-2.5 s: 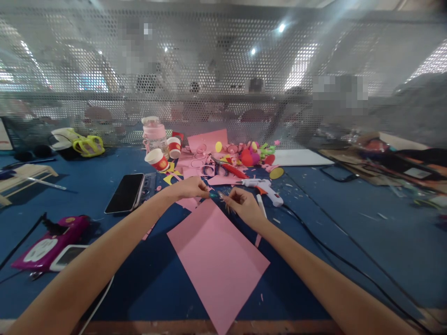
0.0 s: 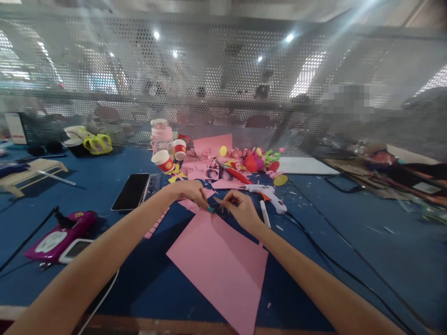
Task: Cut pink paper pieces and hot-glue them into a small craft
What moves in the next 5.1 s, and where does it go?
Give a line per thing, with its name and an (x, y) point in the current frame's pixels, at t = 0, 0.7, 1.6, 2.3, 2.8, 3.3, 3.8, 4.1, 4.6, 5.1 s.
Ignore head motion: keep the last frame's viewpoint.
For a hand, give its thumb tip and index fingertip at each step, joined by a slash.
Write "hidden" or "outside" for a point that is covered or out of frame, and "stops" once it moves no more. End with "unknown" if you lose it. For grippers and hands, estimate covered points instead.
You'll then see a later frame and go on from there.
right hand: (219, 198)/(225, 204) (217, 194)/(222, 200) (217, 194)/(223, 203) (219, 193)/(224, 202) (220, 196)/(224, 203) (220, 197)/(225, 207) (221, 199)/(221, 206) (219, 199)/(221, 206) (218, 200)/(220, 206) (216, 201)/(213, 201)

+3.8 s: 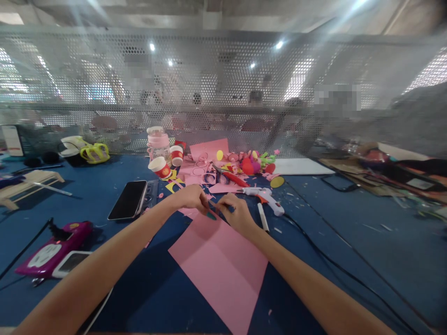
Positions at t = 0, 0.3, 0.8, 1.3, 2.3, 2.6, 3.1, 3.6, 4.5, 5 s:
right hand: (217, 203)/(217, 211) (215, 204)/(217, 210) (215, 205)/(217, 211) (212, 206)/(209, 206) (217, 207)/(211, 209) stops

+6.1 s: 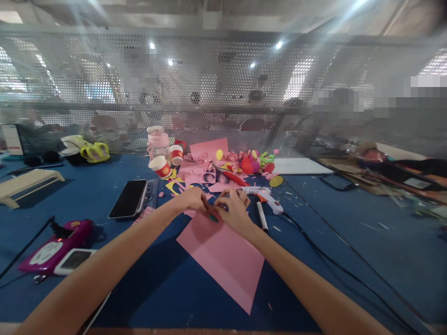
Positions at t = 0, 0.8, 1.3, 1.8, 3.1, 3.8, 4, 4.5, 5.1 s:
large pink paper sheet: (223, 253) (222, 252) (221, 249) (221, 248) (221, 244) stops

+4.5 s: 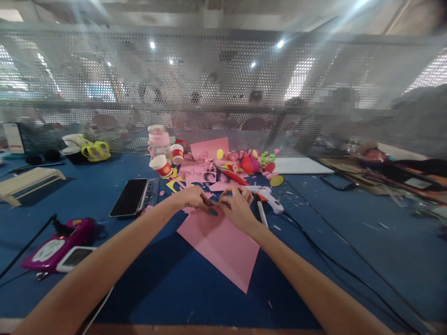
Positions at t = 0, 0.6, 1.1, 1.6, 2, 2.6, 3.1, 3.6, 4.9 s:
large pink paper sheet: (221, 242) (223, 241) (223, 241) (225, 241) (228, 244) (222, 223) (221, 215) (216, 201) (216, 206)
white hot glue gun: (267, 196) (267, 196) (267, 196) (267, 196) (267, 196) (267, 196) (262, 189) (289, 166) (223, 180)
left hand: (210, 212)/(210, 210) (209, 213)/(212, 211) (208, 213)/(211, 210) (209, 215)/(212, 212) (210, 232)/(212, 224) (201, 224)/(199, 215) (199, 218)/(197, 209) (199, 207)/(194, 201) (201, 208)/(198, 203)
right hand: (216, 200)/(218, 206) (216, 203)/(218, 207) (216, 200)/(221, 206) (216, 202)/(220, 206) (212, 207)/(218, 211) (249, 185)/(272, 180) (260, 192)/(275, 193) (276, 171)/(297, 174) (226, 191)/(236, 186)

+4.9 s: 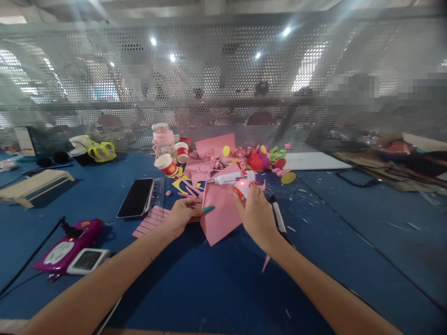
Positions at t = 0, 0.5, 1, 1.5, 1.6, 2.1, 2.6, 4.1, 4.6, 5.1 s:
large pink paper sheet: (225, 207) (224, 205) (221, 201) (220, 201) (221, 202) (226, 207) (222, 204) (229, 236) (228, 249) (228, 253)
white hot glue gun: (236, 181) (234, 183) (230, 187) (227, 189) (229, 187) (237, 180) (231, 185) (286, 194) stops
left hand: (210, 210)/(206, 203) (209, 208)/(204, 203) (206, 205)/(202, 196) (206, 204)/(198, 195) (206, 204)/(199, 196) (209, 209)/(203, 200) (208, 205)/(200, 198) (201, 226)/(202, 215) (205, 232)/(204, 223) (205, 236)/(205, 226)
right hand: (236, 191)/(246, 185) (237, 194)/(244, 187) (237, 197)/(241, 193) (236, 199)/(239, 193) (237, 198)/(240, 192) (243, 193)/(246, 184) (239, 196)/(241, 188) (230, 191)/(229, 189) (208, 209)/(214, 215) (211, 212)/(215, 215)

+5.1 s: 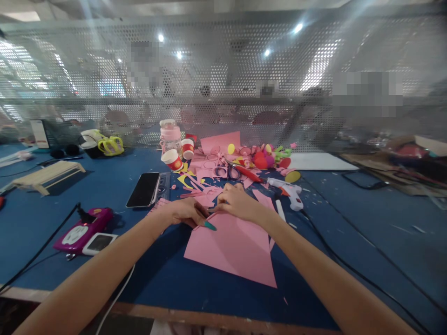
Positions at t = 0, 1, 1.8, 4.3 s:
large pink paper sheet: (231, 244) (234, 242) (235, 237) (234, 189)
white hot glue gun: (289, 191) (289, 191) (289, 191) (288, 164)
left hand: (209, 226)/(209, 218) (210, 229)/(211, 221) (212, 229)/(211, 220) (211, 201)/(208, 183)
right hand: (216, 206)/(219, 208) (218, 204)/(224, 209) (219, 200)/(231, 208) (287, 177)/(293, 173)

